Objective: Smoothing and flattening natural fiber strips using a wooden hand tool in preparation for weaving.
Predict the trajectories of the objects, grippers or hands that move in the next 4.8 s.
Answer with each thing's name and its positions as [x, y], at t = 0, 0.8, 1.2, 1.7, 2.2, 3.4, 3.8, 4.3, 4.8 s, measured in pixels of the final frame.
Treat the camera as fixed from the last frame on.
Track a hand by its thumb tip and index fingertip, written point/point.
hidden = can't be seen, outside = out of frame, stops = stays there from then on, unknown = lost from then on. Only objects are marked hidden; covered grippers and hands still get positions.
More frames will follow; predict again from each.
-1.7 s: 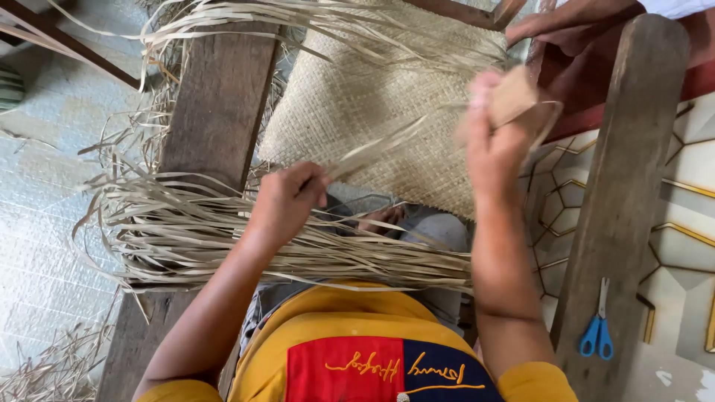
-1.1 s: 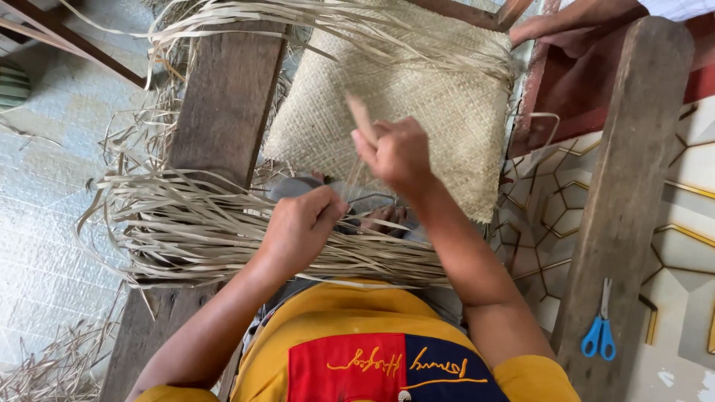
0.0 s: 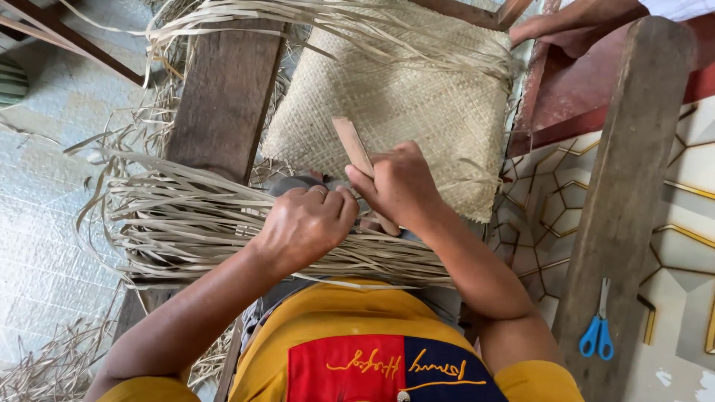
flat wooden smoothing tool: [365, 173] [434, 194] [393, 172] [506, 85] [350, 178] [593, 134] [375, 153] [402, 127] [434, 141]
small bunch of pale fiber strips: [374, 190] [399, 122] [381, 152] [389, 145] [373, 190] [445, 151] [488, 157] [485, 147] [394, 105]
left hand: [337, 196]/[344, 192] [340, 172]/[343, 181] [345, 185]/[348, 198] [321, 212]/[318, 221] [333, 207]/[334, 213] [302, 159]/[289, 173] [353, 178]/[340, 184] [341, 206]/[340, 220] [317, 181]/[326, 182]
right hand: [342, 172]/[373, 182] [404, 194]/[388, 186] [368, 162]/[378, 169] [484, 79]/[487, 88] [332, 187]/[356, 200] [581, 118]/[573, 156] [361, 163]/[365, 131] [386, 120]/[402, 132] [410, 137]/[396, 139]

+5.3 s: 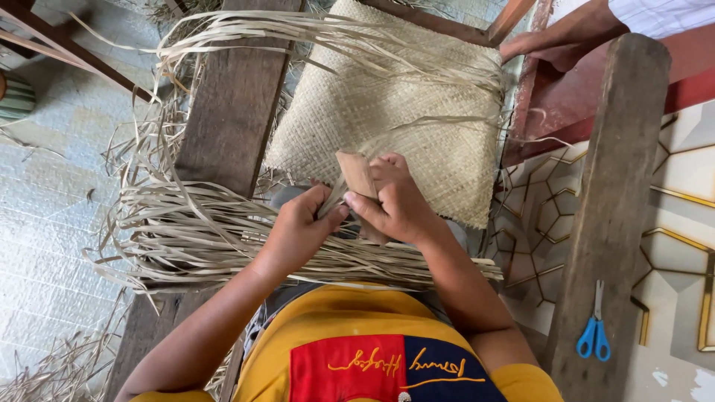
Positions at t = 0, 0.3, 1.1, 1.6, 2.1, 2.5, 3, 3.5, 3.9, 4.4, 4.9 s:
flat wooden smoothing tool: [362, 194] [389, 156] [364, 177] [391, 148] [479, 146] [407, 175] [484, 115] [390, 206] [383, 185] [426, 177] [424, 185]
small bunch of pale fiber strips: [397, 130] [375, 154] [387, 166] [375, 175] [385, 140] [374, 180] [362, 146] [361, 210] [364, 217] [366, 214] [360, 221]
left hand: [339, 205]/[339, 212] [332, 211]/[328, 228] [348, 197]/[352, 198] [340, 220]/[337, 235] [327, 190]/[335, 198] [358, 197]/[364, 205] [306, 218]/[316, 221] [344, 222]/[350, 228] [333, 232]/[336, 244] unknown
right hand: [349, 196]/[365, 202] [373, 160]/[387, 159] [352, 184]/[369, 189] [372, 149]/[389, 156] [459, 136]/[444, 134] [380, 168]/[398, 155] [473, 123]/[474, 131] [363, 207]/[361, 200] [371, 184]/[387, 192] [411, 169]/[421, 185] [405, 178]/[416, 193]

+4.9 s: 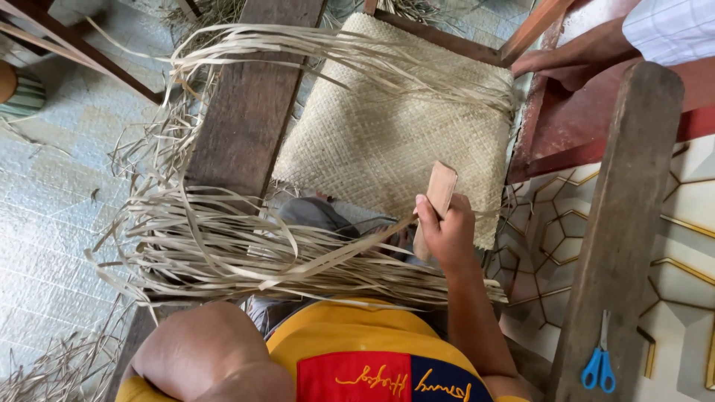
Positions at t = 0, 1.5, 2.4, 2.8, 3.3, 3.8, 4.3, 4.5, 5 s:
flat wooden smoothing tool: [435, 208] [433, 172] [483, 146] [388, 214] [414, 189] [420, 178] [510, 132] [469, 175] [421, 163]
small bunch of pale fiber strips: [369, 241] [399, 214] [419, 204] [372, 222] [383, 226] [398, 214] [407, 202] [376, 175] [382, 194]
left hand: [370, 334]/[397, 285] [347, 235]/[352, 232] [331, 243]/[313, 253] [360, 230]/[350, 233] [343, 211]/[342, 184] [377, 233]/[375, 240] [325, 255]/[322, 267] [327, 219]/[337, 224] [340, 239]/[344, 249]
right hand: [416, 200]/[426, 215] [418, 173]/[418, 187] [461, 151]/[470, 161] [370, 210]/[372, 222] [400, 185]/[413, 201] [405, 176]/[421, 188] [493, 132]/[500, 149] [444, 155]/[456, 149] [409, 156]/[417, 160]

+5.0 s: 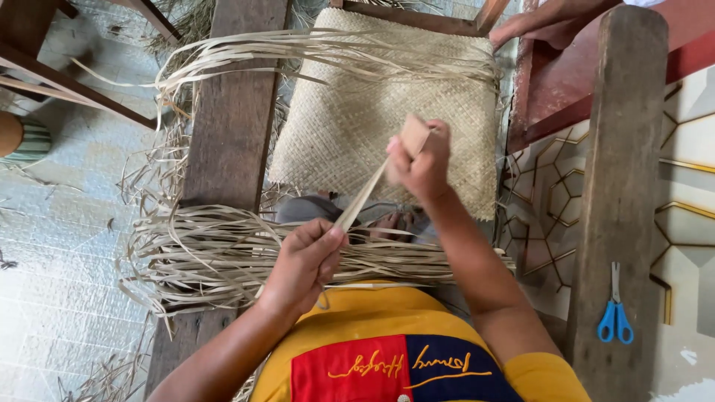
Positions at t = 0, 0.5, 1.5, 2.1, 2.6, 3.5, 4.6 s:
flat wooden smoothing tool: [409, 145] [501, 115] [491, 135] [412, 208] [531, 158] [530, 193] [381, 147]
small bunch of pale fiber strips: [374, 181] [375, 207] [342, 230] [363, 225] [374, 181] [392, 217] [352, 211]
left hand: [338, 229]/[344, 239] [312, 264]/[300, 277] [263, 315]/[264, 325] [324, 257]/[327, 258] [178, 214]/[177, 219] [173, 182]/[157, 193] [381, 262]/[382, 280]
right hand: [396, 140]/[405, 143] [493, 107]/[486, 109] [479, 121]/[493, 141] [390, 210]/[383, 190] [518, 166]/[527, 176] [507, 204]/[538, 188] [382, 163]/[370, 142]

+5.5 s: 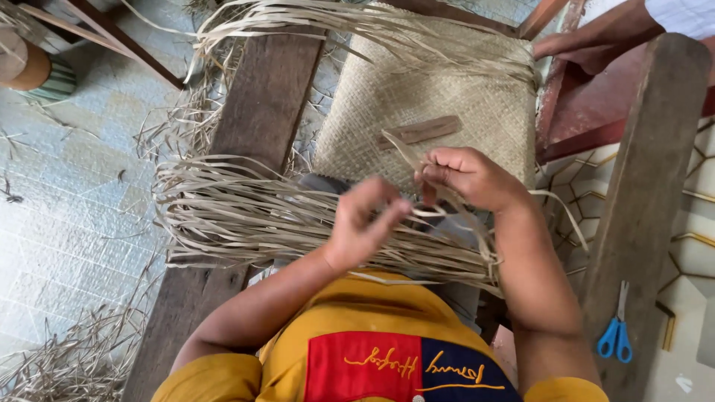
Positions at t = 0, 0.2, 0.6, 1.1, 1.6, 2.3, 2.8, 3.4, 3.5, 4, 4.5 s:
small bunch of pale fiber strips: [458, 207] [448, 234] [423, 172] [464, 201] [454, 201] [441, 190] [453, 180] [441, 211] [442, 212] stops
left hand: [416, 219]/[414, 212] [397, 183]/[408, 169] [320, 127]/[315, 123] [409, 188]/[409, 189] [401, 184]/[400, 177] [392, 176]/[390, 171] [310, 139]/[299, 112] [420, 195]/[420, 190] [420, 196]/[419, 189] [421, 198]/[417, 192] [419, 203]/[415, 193]
right hand: [419, 173]/[420, 192] [411, 193]/[411, 213] [488, 195]/[493, 198] [422, 192]/[425, 178] [405, 191]/[412, 183] [419, 193]/[430, 184] [445, 181]/[458, 176] [432, 199]/[430, 197] [431, 199]/[429, 197] [424, 201]/[424, 200] [423, 203]/[423, 205]

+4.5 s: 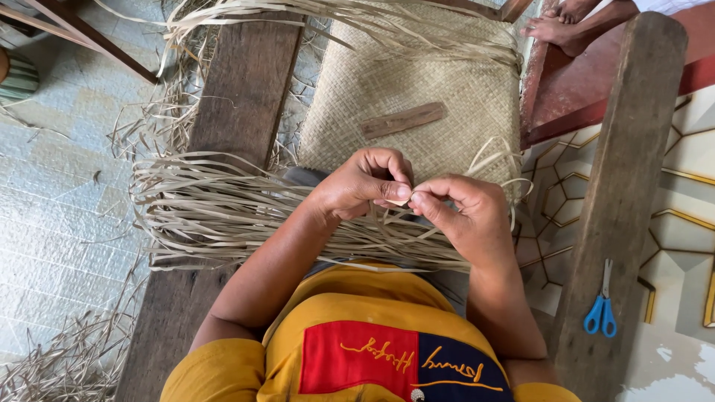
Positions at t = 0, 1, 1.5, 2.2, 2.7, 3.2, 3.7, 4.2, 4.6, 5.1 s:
small bunch of pale fiber strips: [430, 207] [421, 216] [412, 226] [404, 231] [406, 234] [402, 233] [402, 233] [404, 219] [402, 220] [426, 204]
left hand: [411, 194]/[406, 184] [406, 180]/[403, 181] [411, 183]/[407, 186] [397, 175]/[397, 180] [403, 182]/[402, 182] [401, 183]/[400, 176] [401, 184]/[399, 179] [406, 186]/[400, 179] [401, 192]/[398, 184] [412, 180]/[401, 171]
right hand: [415, 194]/[415, 197] [415, 193]/[414, 187] [415, 191]/[417, 184] [411, 190]/[413, 181] [406, 193]/[406, 193] [401, 191]/[403, 190] [401, 190]/[404, 193] [405, 190]/[410, 194] [404, 197]/[406, 201] [423, 182]/[425, 181]

